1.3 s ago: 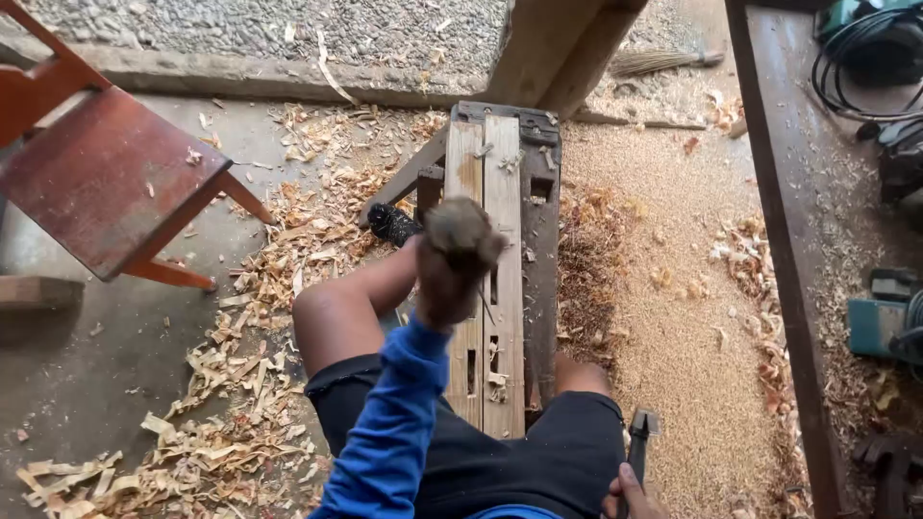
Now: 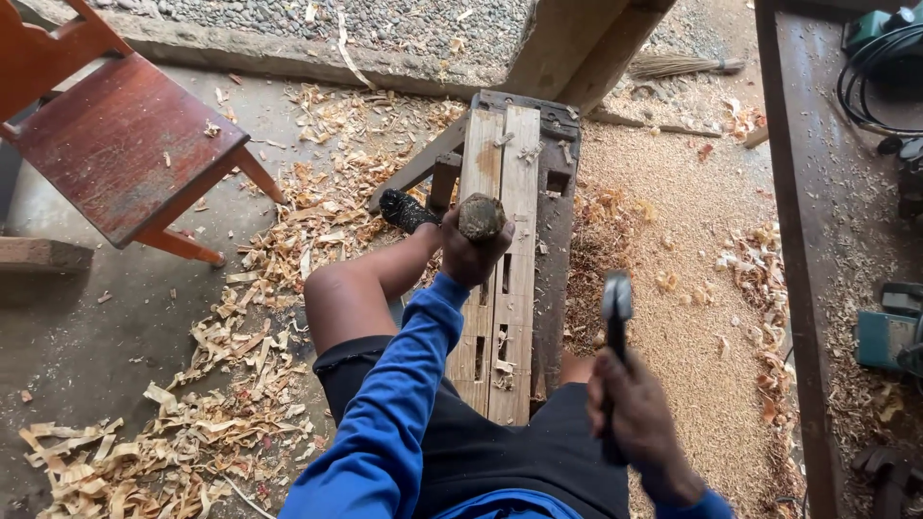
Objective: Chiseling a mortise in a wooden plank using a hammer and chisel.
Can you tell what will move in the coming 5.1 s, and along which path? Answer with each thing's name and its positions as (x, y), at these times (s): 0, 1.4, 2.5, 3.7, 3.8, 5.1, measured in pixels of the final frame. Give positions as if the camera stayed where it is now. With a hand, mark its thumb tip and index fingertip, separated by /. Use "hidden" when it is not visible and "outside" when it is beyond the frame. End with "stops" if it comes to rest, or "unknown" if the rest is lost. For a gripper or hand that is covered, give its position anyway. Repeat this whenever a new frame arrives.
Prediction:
claw hammer with dark handle: (616, 353) (536, 216) (612, 370) (801, 195) (587, 266) (656, 350)
wide-blade chisel with wooden handle: (480, 231) (499, 227) (466, 270) (496, 255) (503, 254) (530, 280)
left hand: (510, 229)/(490, 214) (527, 233)/(518, 217) (497, 265)/(463, 245) (526, 260)/(515, 241) (534, 260)/(523, 243) (547, 296)/(535, 282)
right hand: (606, 357)/(594, 368) (553, 263)/(575, 256) (599, 396)/(598, 412) (629, 267)/(628, 267) (568, 302)/(572, 290) (647, 364)/(634, 377)

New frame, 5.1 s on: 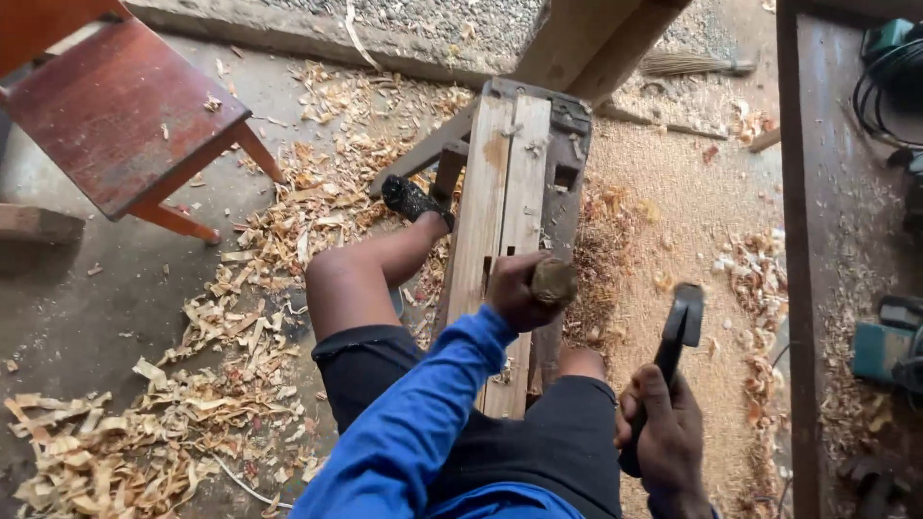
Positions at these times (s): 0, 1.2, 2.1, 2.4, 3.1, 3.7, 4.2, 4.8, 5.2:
claw hammer with dark handle: (666, 360) (727, 296) (600, 305) (583, 402) (587, 427) (589, 416) (581, 449) (590, 422) (587, 424)
wide-blade chisel with wooden handle: (545, 281) (528, 263) (482, 322) (510, 302) (607, 234) (552, 237) stops
narrow chisel with wooden handle: hidden hidden hidden hidden hidden (545, 372) (580, 346) (454, 219) (485, 248)
left hand: (559, 299)/(548, 284) (560, 265)/(549, 254) (518, 289)/(502, 295) (544, 292)/(529, 289) (635, 300)/(651, 297) (540, 351)/(557, 331) (583, 378)/(610, 361) (488, 207)/(474, 213) (522, 247)/(499, 224)
right hand: (656, 373)/(641, 385) (702, 336)/(680, 321) (590, 342)/(605, 345) (570, 423)/(566, 441) (591, 416)/(574, 432) (591, 406)/(575, 419) (591, 421)/(573, 436) (596, 408)/(577, 426) (592, 411)/(574, 430)

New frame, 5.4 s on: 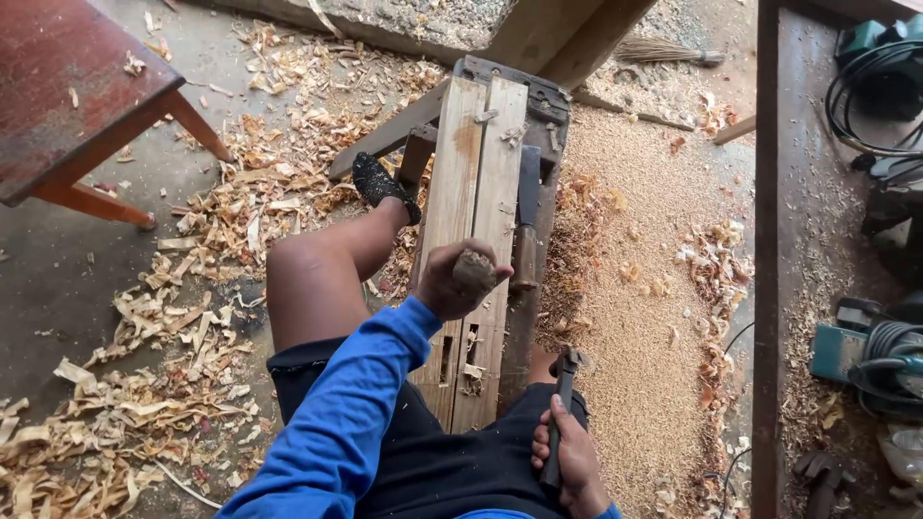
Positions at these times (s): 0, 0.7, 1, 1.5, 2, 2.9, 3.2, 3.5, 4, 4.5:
claw hammer with dark handle: (560, 408) (549, 289) (576, 343) (567, 313) (506, 264) (606, 326) (579, 363) (554, 355) (575, 294) (615, 243)
narrow chisel with wooden handle: (470, 275) (469, 292) (478, 159) (467, 202) (463, 284) (449, 184) (472, 190) (500, 190) (498, 212) (471, 230)
left hand: (508, 273)/(490, 258) (508, 287)/(482, 281) (511, 158)/(491, 179) (498, 196)/(480, 194) (493, 269)/(480, 250) (492, 184)/(474, 195) (506, 203)/(482, 211) (534, 199)/(513, 200) (527, 223)/(500, 227) (505, 233)/(489, 228)
right hand: (560, 398)/(544, 417) (544, 322)/(547, 307) (564, 356)/(563, 334) (558, 338)/(549, 340) (520, 309)/(546, 294) (599, 345)/(585, 353) (570, 375)/(564, 389) (547, 377)/(540, 393) (568, 315)/(555, 306) (601, 276)/(583, 280)

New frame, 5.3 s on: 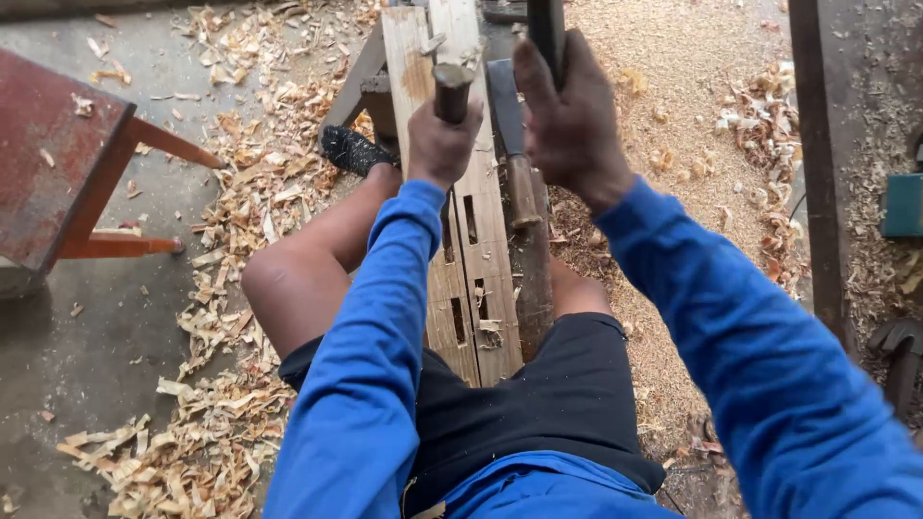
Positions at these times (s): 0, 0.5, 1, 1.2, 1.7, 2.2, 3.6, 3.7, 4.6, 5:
claw hammer with dark handle: (547, 36) (468, 76) (485, 77) (489, 47) outside (620, 278) (599, 336) (594, 337) (521, 221) (511, 261)
narrow chisel with wooden handle: (450, 118) (448, 121) (448, 119) (451, 126) (454, 125) (517, 318) (423, 219) (429, 223) (449, 233) (451, 196)
left hand: (477, 104)/(459, 110) (475, 106)/(459, 117) (470, 120)/(456, 125) (472, 115)/(457, 121) (476, 121)/(460, 127) (560, 339)/(555, 322) (471, 208)/(452, 223) (479, 211)/(458, 221) (491, 235)/(473, 243) (479, 189)/(471, 192)
right hand: (507, 73)/(527, 94) (499, 43)/(512, 54) (488, 88)/(520, 101) outside outside/(504, 14) (616, 292)/(609, 317) (594, 336)/(588, 354) (590, 336)/(583, 355) (553, 308)/(561, 266) (517, 310)/(531, 293)

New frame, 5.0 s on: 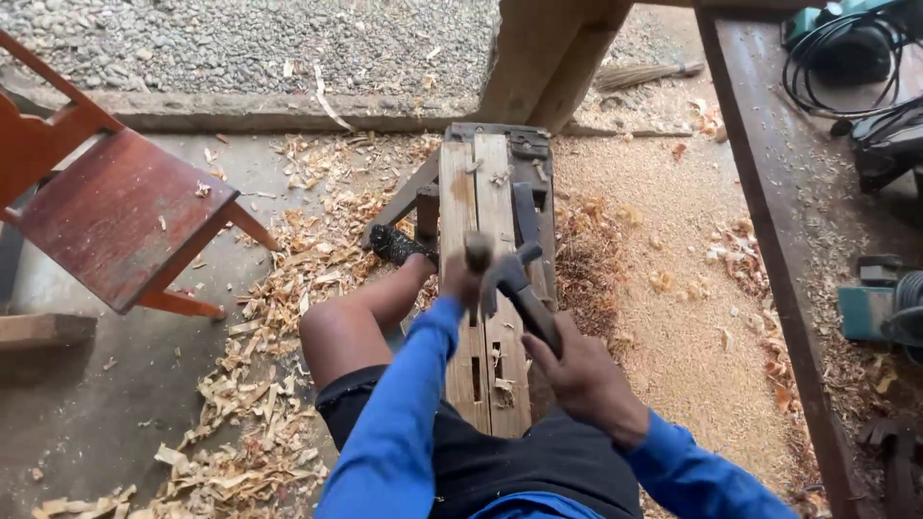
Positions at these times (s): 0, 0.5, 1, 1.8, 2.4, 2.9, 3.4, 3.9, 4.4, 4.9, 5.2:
claw hammer with dark handle: (526, 303) (611, 424) (595, 429) (598, 428) (492, 313) (541, 308) (601, 363) (644, 155) (585, 85) (535, 216) (604, 75)
narrow chisel with wooden handle: (476, 267) (410, 233) (406, 273) (448, 302) (465, 335) (461, 221) (485, 235) (488, 246) (481, 247) (495, 328) (479, 241)
left hand: (500, 263)/(492, 266) (363, 186)/(380, 212) (353, 231)/(365, 251) (488, 291)/(474, 297) (490, 307)/(476, 301) (475, 233)/(484, 241) (513, 233)/(501, 239) (510, 241)/(501, 244) (503, 254)/(496, 259) (525, 319)/(505, 317) (500, 239)/(493, 247)
right hand: (530, 340)/(541, 333) (604, 417)/(593, 439) (595, 416)/(581, 437) (596, 416)/(586, 439) (510, 352)/(528, 332) (545, 356)/(561, 341) (599, 396)/(597, 378) (621, 201)/(613, 185) (556, 121)/(555, 136) (543, 239)/(549, 237) (591, 78)/(592, 86)

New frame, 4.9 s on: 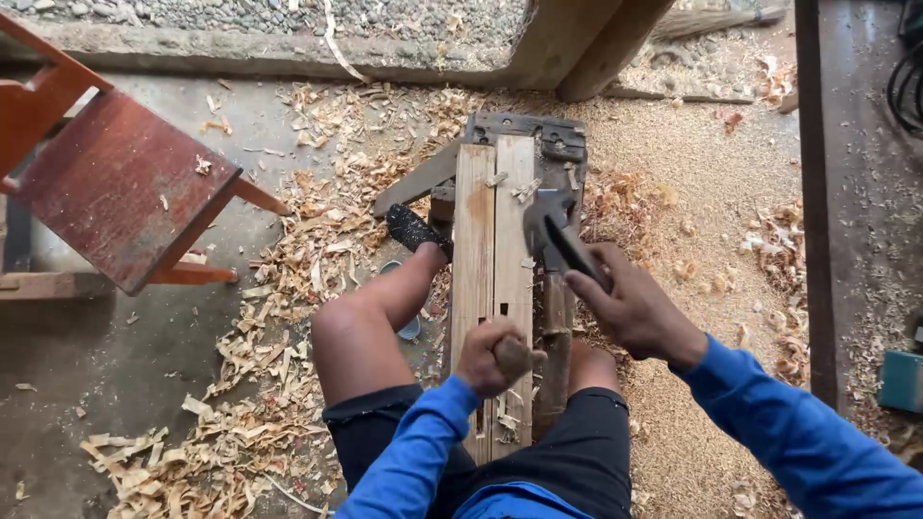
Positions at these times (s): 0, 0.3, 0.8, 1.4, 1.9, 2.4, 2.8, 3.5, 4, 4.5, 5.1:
claw hammer with dark handle: (567, 242) (686, 94) (569, 81) (590, 233) (513, 237) (527, 239) (622, 65) (609, 118) (534, 191) (556, 141) (592, 290)
narrow chisel with wooden handle: (509, 355) (499, 236) (497, 243) (513, 390) (491, 251) (498, 253) (500, 241) (501, 263) (496, 248) (500, 236) (506, 249)
left hand: (543, 350)/(521, 341) (522, 236)/(514, 243) (519, 243)/(508, 246) (542, 365)/(523, 371) (517, 252)/(506, 257) (520, 253)/(511, 258) (520, 246)/(510, 252) (523, 268)/(514, 270) (519, 257)/(507, 264) (523, 251)/(510, 254) (530, 266)/(516, 271)
right hand: (573, 277)/(580, 265) (668, 100)/(665, 101) (565, 133)/(579, 128) (583, 252)/(588, 235) (552, 239)/(551, 226) (546, 261)/(542, 238) (581, 148)/(588, 138) (585, 181)/(603, 159) (561, 215)/(553, 191) (573, 182)/(569, 158) (582, 328)/(590, 312)

